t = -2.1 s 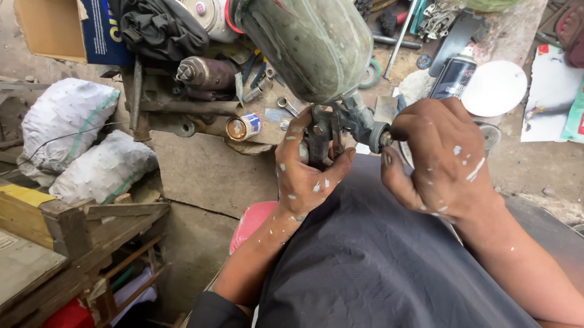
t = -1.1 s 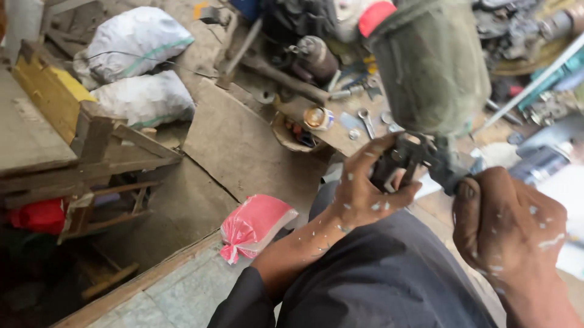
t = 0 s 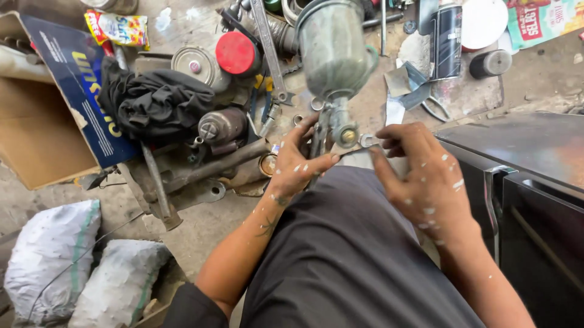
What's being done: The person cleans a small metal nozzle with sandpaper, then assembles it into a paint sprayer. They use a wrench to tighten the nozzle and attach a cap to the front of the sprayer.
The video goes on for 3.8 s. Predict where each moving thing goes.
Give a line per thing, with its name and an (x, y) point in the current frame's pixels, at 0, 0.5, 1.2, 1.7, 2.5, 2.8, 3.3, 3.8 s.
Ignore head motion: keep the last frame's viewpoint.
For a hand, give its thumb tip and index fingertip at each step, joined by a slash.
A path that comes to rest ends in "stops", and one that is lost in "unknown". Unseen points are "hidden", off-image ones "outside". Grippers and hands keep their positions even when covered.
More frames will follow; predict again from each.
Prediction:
metal paint spray gun with cup: (334, 77) (327, 79) (331, 77) (339, 79) (297, 84) (307, 89) (297, 91) (294, 92)
metal slip-joint pliers: (435, 108) (435, 108) (435, 108) (452, 91) (401, 145) (386, 135) (380, 130) (381, 133)
small brass nozzle: (349, 136) (342, 142) (340, 140) (378, 133) (348, 137) (357, 149) (349, 144) (347, 140)
small gray sandpaper piece: (416, 96) (416, 96) (443, 108) (405, 105) stops
left hand: (340, 160)/(324, 115) (330, 161)/(319, 117) (350, 161)/(330, 114) (350, 159)/(334, 117) (323, 167)/(292, 120) (325, 174)/(296, 124) (323, 169)/(286, 122) (322, 166)/(281, 122)
right hand: (372, 153)/(382, 133) (430, 115)/(422, 122) (456, 129)/(462, 126) (454, 120)/(460, 119) (415, 174)/(433, 177) (412, 163)/(431, 166) (414, 156)/(434, 162) (433, 141)/(429, 152)

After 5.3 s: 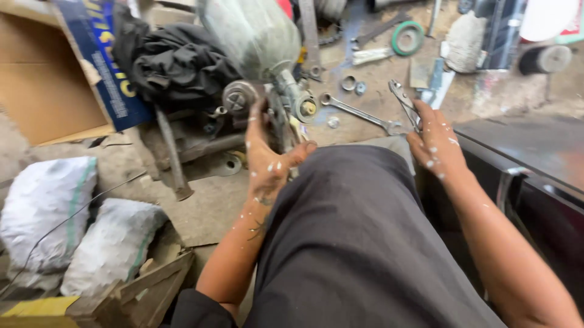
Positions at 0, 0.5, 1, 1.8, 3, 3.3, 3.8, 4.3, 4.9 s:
metal paint spray gun with cup: (266, 59) (275, 72) (282, 59) (383, 54) (381, 56) (385, 56) (387, 53) (385, 53) (392, 56)
metal slip-joint pliers: (405, 104) (405, 78) (437, 76) stops
small brass nozzle: (308, 108) (311, 164) (328, 145) (379, 142) (378, 145) (380, 146) (379, 139) (380, 141) (384, 142)
left hand: (320, 141)/(269, 93) (320, 193)/(293, 116) (316, 141)/(308, 92) (402, 163)/(383, 94) (404, 158)/(385, 68) (405, 164)/(386, 61) (400, 159)/(387, 60) (400, 159)/(385, 67) (405, 162)/(390, 66)
right hand: (410, 137)/(415, 101) (411, 116)/(415, 82) (323, 190)/(324, 126) (355, 178)/(349, 151) (382, 164)/(377, 141) (379, 165)/(375, 145) (359, 173)/(356, 151) (361, 179)/(353, 147) (353, 176)/(350, 145)

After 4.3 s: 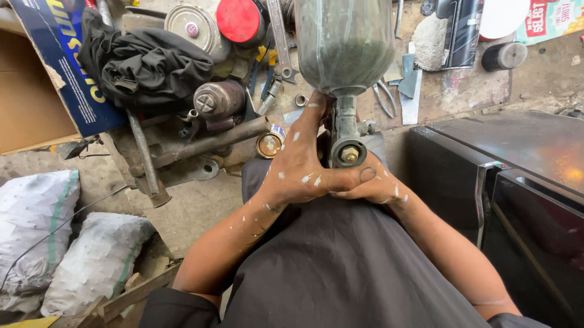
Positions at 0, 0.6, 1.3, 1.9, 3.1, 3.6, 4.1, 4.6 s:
metal paint spray gun with cup: (345, 71) (351, 74) (350, 73) (358, 75) (353, 77) (360, 80) (354, 79) (361, 80)
small brass nozzle: (349, 155) (353, 156) (353, 155) (358, 157) (354, 155) (359, 162) stops
left hand: (365, 176)/(343, 86) (369, 179)/(348, 85) (367, 178)/(341, 83) (375, 178)/(357, 87) (366, 175)/(352, 85) (370, 182)/(355, 88) (369, 179)/(348, 84) (369, 183)/(357, 88)

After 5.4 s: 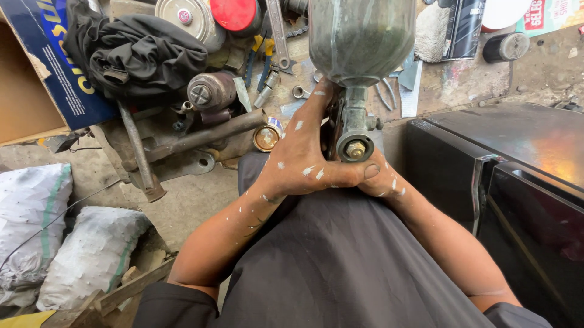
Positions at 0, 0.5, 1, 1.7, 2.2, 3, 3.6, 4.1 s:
metal paint spray gun with cup: (359, 66) (357, 66) (354, 63) (353, 64) (357, 65) (345, 61) (355, 63) (356, 65)
small brass nozzle: (356, 149) (352, 148) (351, 144) (352, 145) (357, 147) (344, 141) (353, 146) (355, 148)
right hand: (349, 173)/(343, 148) (329, 185)/(322, 149) (334, 191)/(324, 156) (343, 179)/(336, 153) (360, 176)/(355, 158) (359, 178)/(356, 164) stops

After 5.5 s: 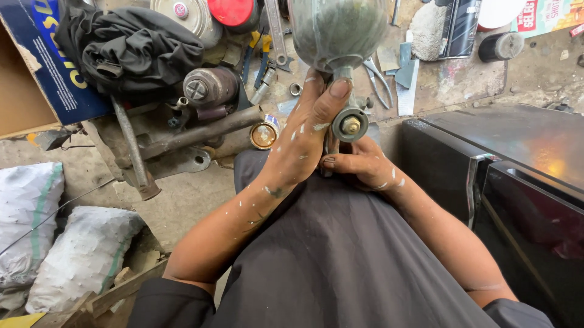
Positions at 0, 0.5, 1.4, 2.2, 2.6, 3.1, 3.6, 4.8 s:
metal paint spray gun with cup: (340, 56) (341, 58) (410, 80) (566, 215) (556, 147) (504, 86) (449, 59) (407, 59)
round metal air cap: hidden hidden hidden hidden hidden hidden (361, 61) (416, 137)
small brass nozzle: (351, 126) (350, 127) (389, 167) (533, 233) (485, 180) (456, 139) (428, 119) hidden
left hand: (353, 81)/(340, 51) (351, 86)/(344, 56) (380, 121)/(389, 74) (325, 102)/(324, 99) (321, 109)/(331, 99) (322, 111)/(324, 112) (366, 81)/(365, 39) (403, 151)/(433, 123)
right hand: (323, 169)/(325, 162) (320, 188)/(320, 157) (354, 164)/(360, 130) (491, 201)/(498, 190) (448, 163)/(463, 156) (417, 152)/(419, 135) (390, 147)/(385, 127) (371, 165)/(361, 145)

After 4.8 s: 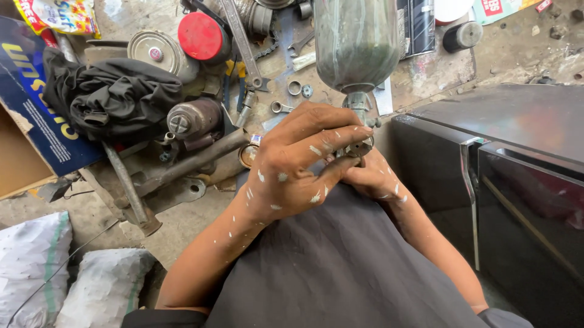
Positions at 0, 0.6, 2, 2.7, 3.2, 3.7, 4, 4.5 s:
metal paint spray gun with cup: (356, 68) (341, 65) (329, 70) (330, 68) (331, 73) (340, 75) stops
right hand: (344, 170)/(334, 152) (333, 172)/(324, 160) (334, 180)/(321, 162) (331, 177)/(316, 159) (331, 184)/(328, 183) (325, 184)/(317, 170) (329, 191)/(322, 176) (328, 190)/(321, 174)

